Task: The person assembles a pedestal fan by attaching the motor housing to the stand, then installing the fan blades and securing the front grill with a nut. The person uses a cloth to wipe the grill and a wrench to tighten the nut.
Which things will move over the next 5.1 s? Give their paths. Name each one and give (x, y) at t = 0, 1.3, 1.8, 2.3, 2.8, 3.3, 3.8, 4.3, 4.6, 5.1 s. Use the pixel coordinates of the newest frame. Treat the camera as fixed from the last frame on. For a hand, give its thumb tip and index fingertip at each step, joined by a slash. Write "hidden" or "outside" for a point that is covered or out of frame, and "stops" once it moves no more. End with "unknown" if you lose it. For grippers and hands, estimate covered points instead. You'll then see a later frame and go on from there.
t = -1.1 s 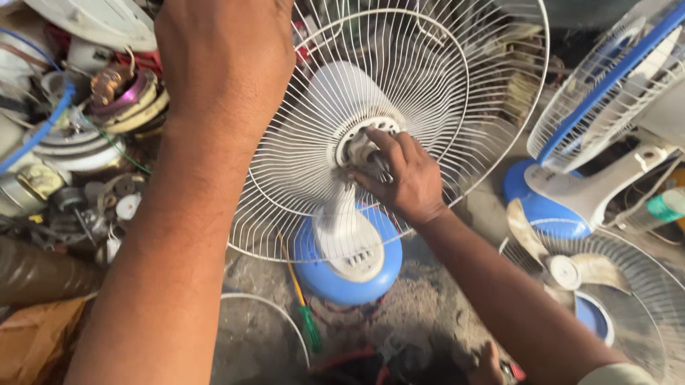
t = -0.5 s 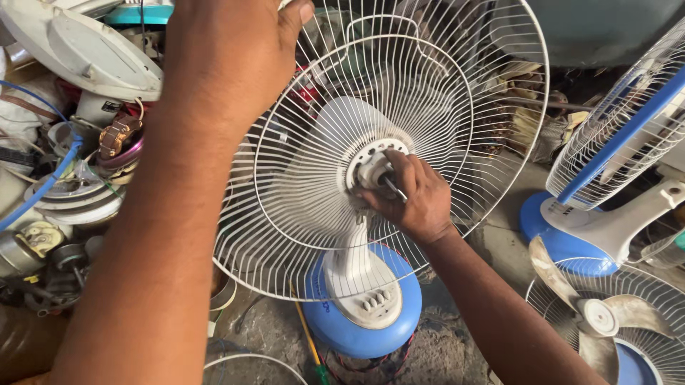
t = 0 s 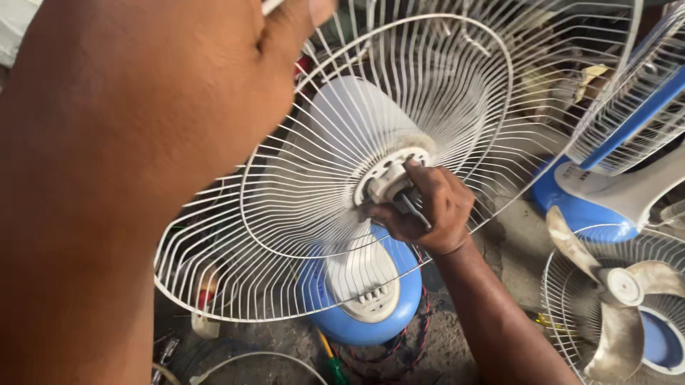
white wire rear fan grill: (387, 150) (376, 176) (363, 185) (350, 173) (350, 173) (350, 173) (350, 173) (350, 173) hidden hidden
white plastic grill lock nut: (390, 183) (364, 210) (364, 210) (364, 210) (364, 210) (364, 210) (364, 210) (364, 210) hidden hidden
left hand: (298, 22)/(257, 28) (243, 87)/(218, 52) (244, 102)/(203, 62) (340, 248)/(333, 234) (344, 180)/(372, 199) (363, 169)/(374, 198) (372, 170)/(374, 184) (361, 238)/(369, 243) (429, 239)/(433, 249) (520, 261)/(551, 284)
right hand: (358, 214)/(410, 161) (379, 233)/(392, 246) (367, 236)/(380, 257) (414, 236)/(422, 216) (363, 183)/(389, 180) (378, 170)/(396, 172) (395, 152)/(378, 156) (493, 302)/(478, 291) outside outside

